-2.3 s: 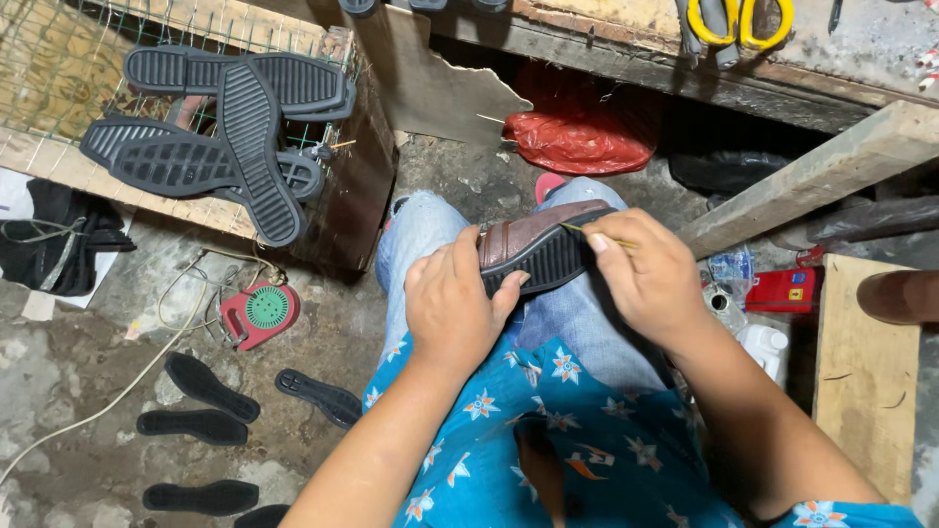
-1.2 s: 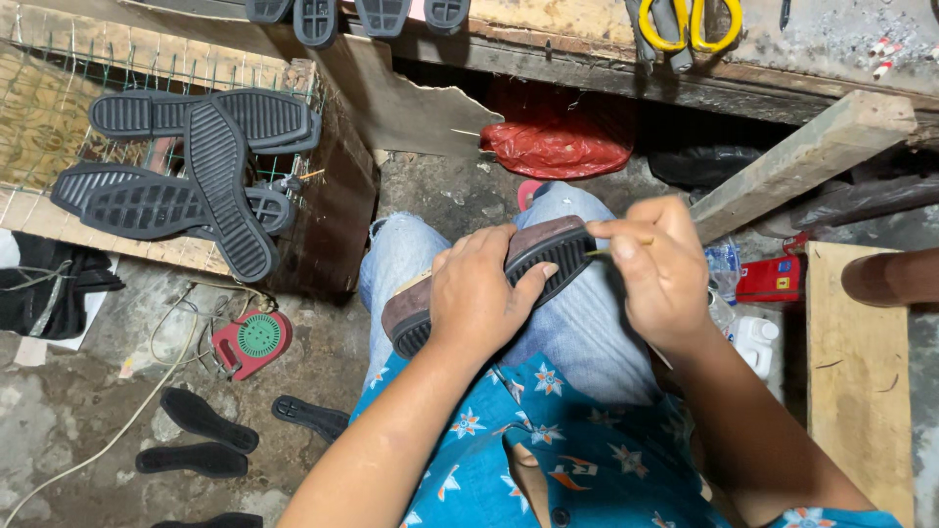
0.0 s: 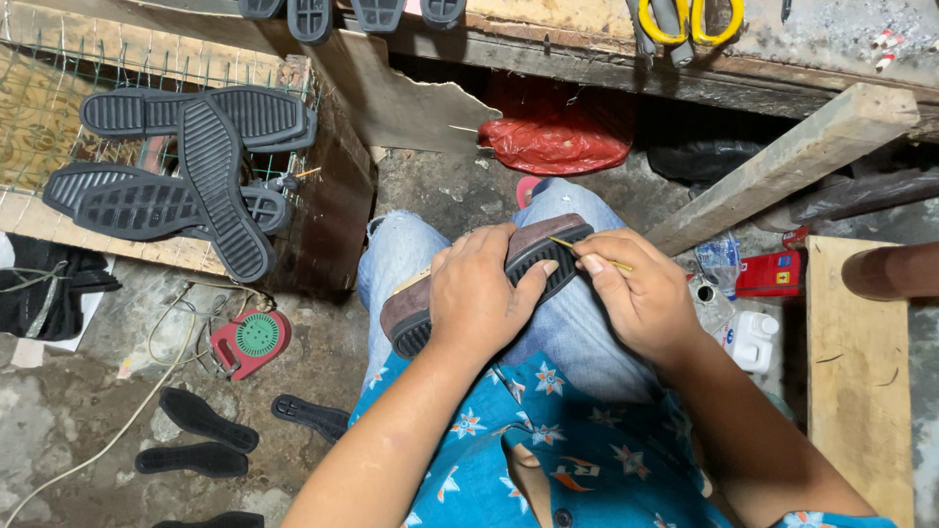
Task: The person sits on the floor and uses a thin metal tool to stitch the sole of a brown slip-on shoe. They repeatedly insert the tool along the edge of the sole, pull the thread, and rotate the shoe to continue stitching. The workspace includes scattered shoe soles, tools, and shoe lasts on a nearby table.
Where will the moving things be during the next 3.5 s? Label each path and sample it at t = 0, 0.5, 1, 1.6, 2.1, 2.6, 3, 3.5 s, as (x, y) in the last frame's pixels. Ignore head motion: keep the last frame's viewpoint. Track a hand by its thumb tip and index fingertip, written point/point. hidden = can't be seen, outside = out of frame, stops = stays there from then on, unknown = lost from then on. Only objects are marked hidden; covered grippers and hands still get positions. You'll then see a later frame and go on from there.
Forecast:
brown slip-on shoe on a last: (514, 243) (516, 242) (537, 243) (510, 253) (366, 162) (243, 76) (257, 66) (294, 98)
black ribbed rubber sole: (516, 273) (519, 273) (537, 302) (724, 266) (642, 286) (614, 271) (597, 222) (597, 222)
thin brass-colored stick tool: (590, 254) (627, 262) (703, 215) (819, 144) (651, 148) hidden hidden hidden
left hand: (548, 266)/(511, 228) (554, 268)/(515, 228) (559, 260)/(530, 220) (506, 321)/(512, 207) (378, 181)/(344, 35) (203, 4)/outside (219, 0)/outside (249, 37)/(216, 0)
right hand: (593, 260)/(583, 249) (638, 244)/(624, 246) (624, 285)/(630, 267) (783, 162)/(741, 144) (611, 153)/(599, 129) (605, 140)/(595, 138) (506, 238)/(479, 207) (499, 220)/(439, 191)

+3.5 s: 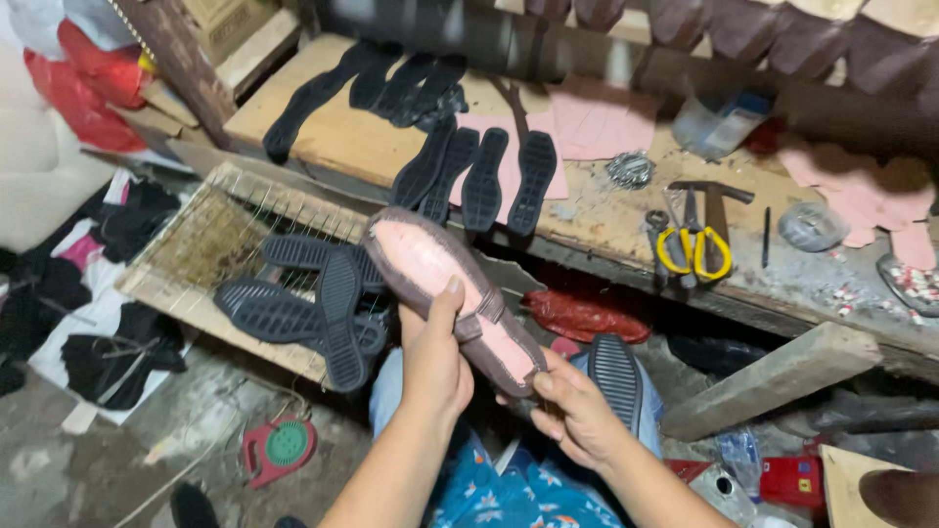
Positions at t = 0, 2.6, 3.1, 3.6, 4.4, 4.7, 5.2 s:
brown slip-on shoe on a last: hidden hidden hidden (405, 270) (302, 459) (306, 459) (296, 441)
black ribbed rubber sole: (340, 315) (340, 315) (340, 315) (340, 315) (340, 315) (335, 322) (335, 335)
thin brass-colored stick tool: hidden hidden hidden hidden hidden (351, 376) (385, 382)
left hand: (454, 285)/(430, 255) (412, 326)/(405, 316) (399, 332)/(392, 322) (317, 336)/(361, 309) (259, 440)/(260, 416) (239, 445)/(265, 413) (222, 412)/(255, 383)

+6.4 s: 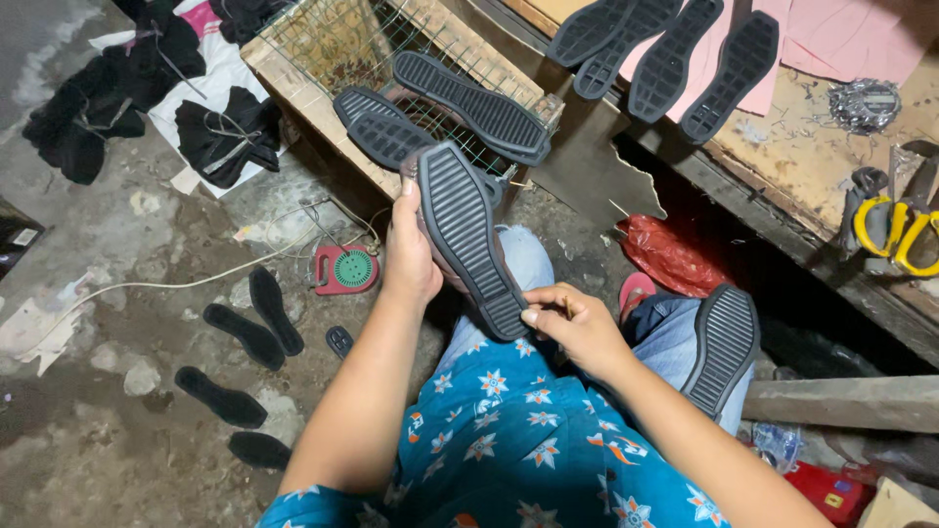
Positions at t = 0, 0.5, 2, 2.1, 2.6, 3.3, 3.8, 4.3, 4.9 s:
brown slip-on shoe on a last: (452, 252) (498, 234) (466, 244) (466, 240) (463, 239) (487, 205) (521, 214) (524, 217) (552, 204)
black ribbed rubber sole: (469, 242) (514, 284) (470, 229) (468, 228) (465, 226) (484, 198) (504, 199) stops
thin brass-colored stick tool: hidden hidden (568, 276) (559, 293) (553, 297) hidden hidden hidden hidden
left hand: (409, 180)/(445, 163) (465, 205)/(505, 190) (450, 164)/(453, 156) (442, 164)/(445, 156) (439, 166)/(443, 160) (516, 213)/(488, 177) (547, 211)/(528, 162) (553, 219)/(527, 166) (574, 258)/(543, 166)
right hand: (528, 314)/(523, 296) (543, 283)/(544, 267) (532, 290)/(543, 253) (521, 316)/(535, 261) (514, 310)/(530, 260) (535, 313)/(558, 249) (580, 315)/(601, 262) (590, 314)/(602, 273) (578, 329)/(562, 268)

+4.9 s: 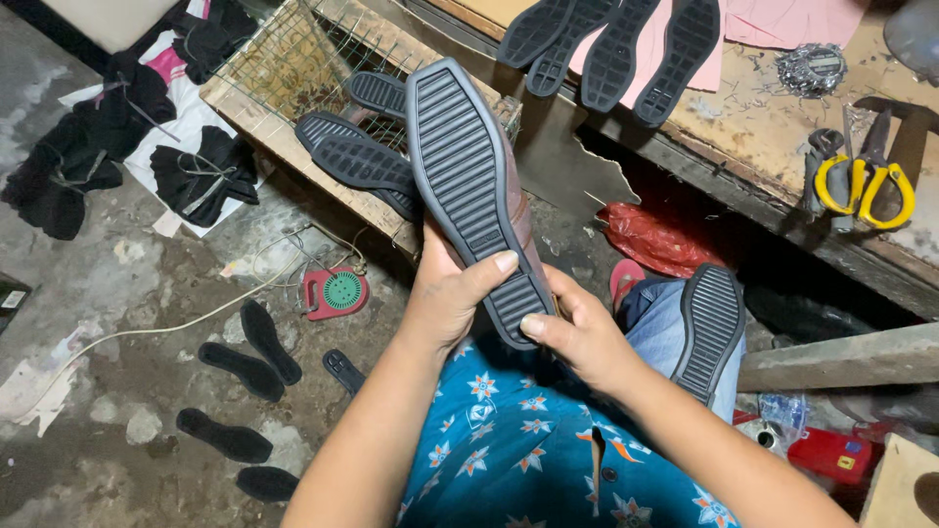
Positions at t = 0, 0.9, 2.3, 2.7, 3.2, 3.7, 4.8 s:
brown slip-on shoe on a last: (491, 210) (498, 207) (512, 205) (543, 275) (562, 300) (509, 243) (485, 240)
black ribbed rubber sole: (475, 202) (501, 197) (502, 198) (545, 278) (586, 318) (491, 245) (462, 236)
thin brass-colored stick tool: hidden hidden hidden hidden (716, 273) (661, 327) (594, 332)
left hand: (509, 258)/(477, 176) (519, 272)/(489, 177) (529, 237)/(514, 186) (561, 347)/(534, 236) (575, 395)/(548, 260) (540, 322)/(535, 256) (517, 310)/(512, 260)
right hand: (532, 323)/(517, 267) (552, 306)/(543, 230) (554, 332)/(573, 303) (608, 258)/(613, 216) (639, 265)/(656, 212) (661, 327)/(648, 290) (596, 343)/(593, 319)

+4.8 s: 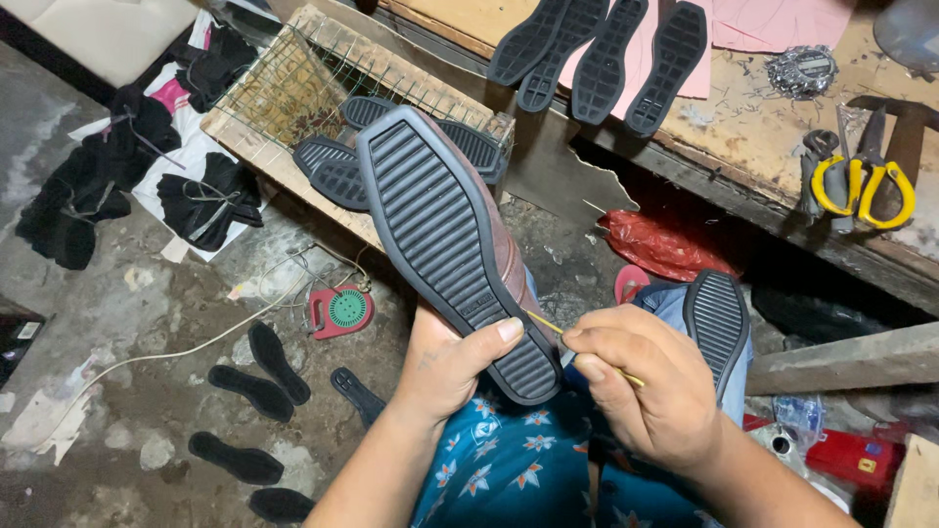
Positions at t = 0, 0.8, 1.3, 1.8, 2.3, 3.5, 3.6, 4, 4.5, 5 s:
brown slip-on shoe on a last: (477, 261) (479, 247) (480, 242) (476, 243) (460, 234) (482, 236) (483, 238) (494, 248) (503, 258) (504, 258)
black ribbed rubber sole: (455, 258) (476, 232) (479, 229) (479, 229) (473, 213) (508, 221) (510, 223) (525, 226) (497, 255) (491, 256)
thin brass-colored stick tool: (582, 348) (614, 312) (610, 328) (590, 337) (563, 337) (545, 312) (547, 317) (534, 293) (588, 301) (566, 296)
left hand: (510, 327)/(505, 279) (507, 259)/(503, 225) (509, 253)/(507, 226) (513, 255)/(504, 226) (519, 250)/(469, 219) (550, 286)/(487, 234) (550, 290)/(478, 234) (562, 306)/(476, 237) (530, 314)/(512, 243) (526, 321)/(506, 246)
right hand: (585, 357)/(581, 335) (600, 313)/(600, 311) (596, 329)/(595, 324) (580, 342)/(583, 331) (549, 342)/(552, 326) (545, 325)/(539, 307) (546, 325)/(539, 309) (538, 314)/(534, 293) (589, 314)/(586, 293) (558, 312)/(562, 288)

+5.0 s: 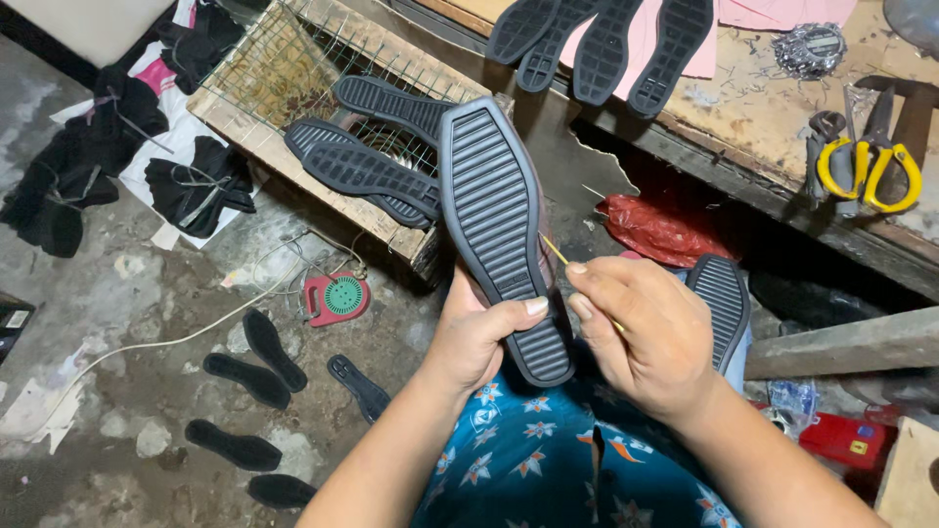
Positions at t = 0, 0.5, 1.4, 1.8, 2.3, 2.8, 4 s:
brown slip-on shoe on a last: (514, 242) (512, 244) (502, 247) (501, 246) (529, 268) (549, 294) (509, 280)
black ribbed rubber sole: (500, 241) (499, 243) (484, 247) (484, 246) (504, 267) (530, 291) (507, 306)
thin brass-colored stick tool: (581, 282) (580, 300) (566, 305) (565, 321) (619, 276) (635, 274) hidden
left hand: (537, 307)/(515, 230) (533, 308)/(513, 231) (528, 316)/(522, 254) (528, 313)/(515, 246) (530, 334)/(542, 264) (539, 363)/(559, 280) (534, 266)/(499, 217)
right hand: (573, 298)/(578, 273) (576, 311)/(573, 292) (554, 326)/(556, 291) (554, 337)/(554, 311) (580, 289)/(577, 261) (592, 274)/(596, 268) (526, 312)/(553, 236)

